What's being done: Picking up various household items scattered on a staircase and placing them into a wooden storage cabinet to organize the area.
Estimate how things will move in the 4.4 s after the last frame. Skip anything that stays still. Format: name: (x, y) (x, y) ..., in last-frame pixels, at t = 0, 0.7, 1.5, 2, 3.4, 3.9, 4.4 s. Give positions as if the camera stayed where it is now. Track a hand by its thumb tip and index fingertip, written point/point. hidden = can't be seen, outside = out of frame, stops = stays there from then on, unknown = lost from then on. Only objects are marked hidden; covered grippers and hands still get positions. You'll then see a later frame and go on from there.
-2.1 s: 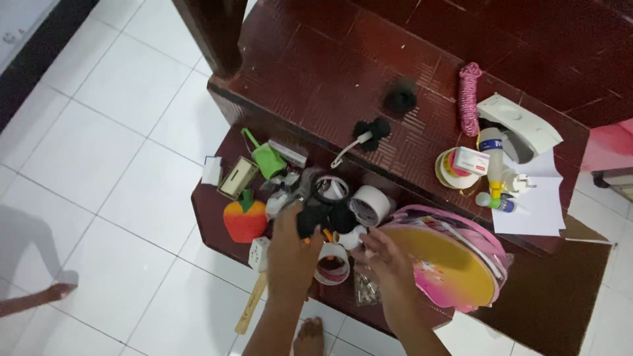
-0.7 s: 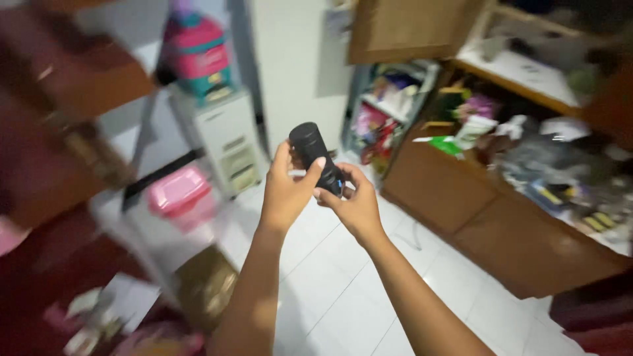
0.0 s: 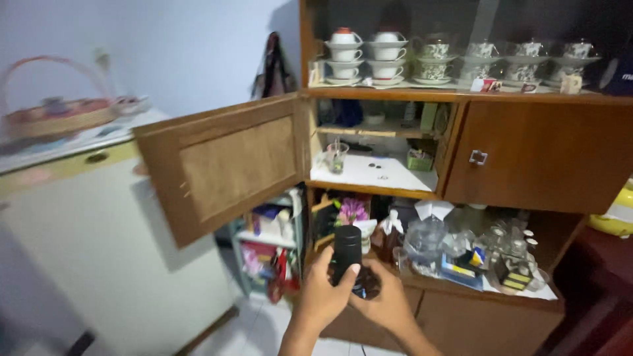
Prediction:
black flashlight: (350, 259) (375, 155) (394, 119) (394, 116) (404, 120) stops
left hand: (356, 269)/(344, 254) (372, 167)/(367, 156) (385, 133)/(387, 126) (384, 136)/(382, 128) (380, 138)/(378, 135) (334, 149)/(341, 138) (259, 208)/(275, 182)
right hand: (349, 290)/(357, 264) (370, 171)/(376, 161) (388, 131)/(396, 128) (389, 128)/(399, 123) (397, 140)/(407, 136) (384, 152)/(374, 144) (380, 184)/(347, 168)

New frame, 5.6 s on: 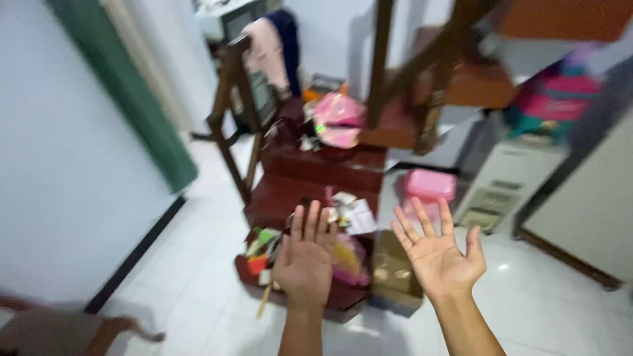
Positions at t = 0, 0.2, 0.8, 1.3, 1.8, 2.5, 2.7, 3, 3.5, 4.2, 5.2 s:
orange-handled pliers: hidden hidden (293, 260) (293, 260) (293, 260) (293, 260) (293, 260) (293, 260) (293, 260) (289, 257) (271, 255)
green and black screwdriver: hidden hidden (286, 256) (286, 256) (286, 256) (286, 256) (286, 256) (284, 254) (278, 240) (272, 266) (270, 270)
left hand: (284, 234)/(303, 206) (213, 246)/(230, 220) (226, 272)/(232, 265) (272, 275)/(270, 271) (289, 265)/(292, 254) (288, 266)/(293, 261) (289, 267)/(292, 263) (284, 266)/(292, 259) (277, 241)/(279, 240) (264, 249)/(272, 253) (276, 251)/(277, 254)
right hand: (478, 225)/(437, 198) (388, 220)/(362, 202) (319, 232)/(309, 230) (291, 266)/(294, 260) (292, 272)/(293, 257) (297, 275)/(305, 260) (299, 274)/(309, 260) (298, 274)/(310, 261) (295, 264)/(299, 259) (294, 261)/(297, 254) (290, 269)/(290, 269)

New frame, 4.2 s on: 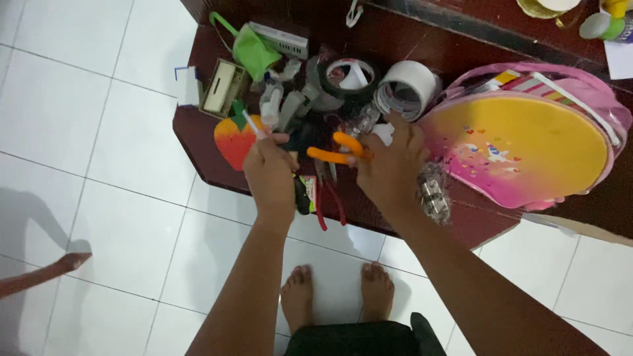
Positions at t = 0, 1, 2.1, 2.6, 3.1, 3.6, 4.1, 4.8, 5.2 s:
orange-handled pliers: (341, 150) (291, 157) (294, 132) (295, 119) (281, 101) hidden hidden hidden hidden
red-handled cutting pliers: (327, 193) (327, 193) (344, 121) (325, 112) (319, 86) hidden hidden hidden hidden
red-handled scissors: hidden (316, 151) (316, 151) (331, 138) (345, 126) hidden hidden hidden hidden
green and black screwdriver: (297, 188) (294, 210) (300, 195) (291, 182) (296, 176) hidden hidden hidden hidden
left hand: (263, 133)/(288, 140) (307, 143)/(309, 150) (318, 126)/(318, 133) (323, 117)/(315, 119) (319, 92)/(311, 93) unknown
right hand: (356, 161)/(365, 142) (339, 175)/(338, 171) (342, 119)/(346, 108) (336, 159)/(346, 156) (367, 152)/(373, 150) unknown

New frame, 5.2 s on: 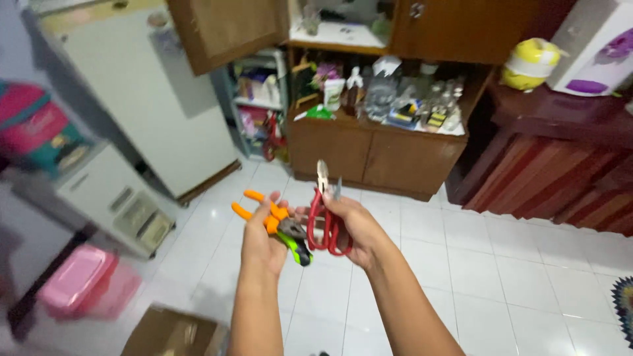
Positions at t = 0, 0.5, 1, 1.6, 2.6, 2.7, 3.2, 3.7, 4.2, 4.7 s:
orange-handled pliers: (271, 219) (332, 141) (332, 85) (322, 36) (302, 28) (300, 28) (300, 26) (306, 27) (304, 26) (309, 27)
red-handled cutting pliers: (319, 203) (355, 135) (344, 75) (335, 32) (312, 19) (310, 19) (311, 18) (321, 16) (321, 9) (322, 16)
red-handled scissors: (336, 227) (359, 159) (350, 97) (344, 46) (328, 18) (327, 13) (317, 11) stops
green and black screwdriver: (295, 247) (339, 170) (334, 113) (329, 58) (307, 42) (306, 43) (307, 41) (316, 38) stops
left hand: (265, 200)/(277, 195) (333, 126)/(340, 127) (334, 73)/(339, 75) (332, 31)/(332, 30) (309, 22)/(308, 21) (308, 23)/(308, 22) (308, 20)/(307, 22) (312, 20)/(310, 21) (310, 20)/(306, 22) (314, 23)/(311, 24)
right hand: (327, 192)/(317, 201) (359, 132)/(347, 146) (352, 79)/(345, 89) (337, 33)/(336, 44) (325, 19)/(327, 18) (325, 18)/(327, 14) (320, 14)/(319, 8) (314, 16)/(311, 10) (322, 8)/(321, 6) (318, 24)/(315, 18)

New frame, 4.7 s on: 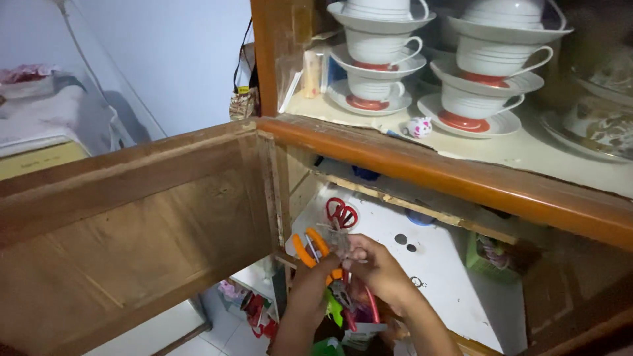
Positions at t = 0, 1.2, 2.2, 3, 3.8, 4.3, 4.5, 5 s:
orange-handled pliers: (322, 259) (308, 262) (325, 254) (377, 264) (352, 205) (348, 201) stops
red-handled cutting pliers: (352, 277) (339, 216) (338, 223) stops
green and black screwdriver: (334, 308) (331, 306) (332, 297) (344, 312) hidden hidden hidden (349, 277)
left hand: (334, 258)/(330, 244) (325, 256)/(320, 246) (336, 242)/(333, 240) (345, 263)/(345, 269) (361, 238)/(326, 206) (361, 239)/(336, 214) (352, 243)/(312, 205) (324, 239)/(327, 226)
right hand: (345, 264)/(339, 244) (340, 223)/(344, 211) (339, 283)/(339, 273) (401, 252)/(386, 245) (358, 201)/(360, 199) (347, 207)/(353, 204) (355, 210)/(362, 203) (348, 288)/(347, 270)

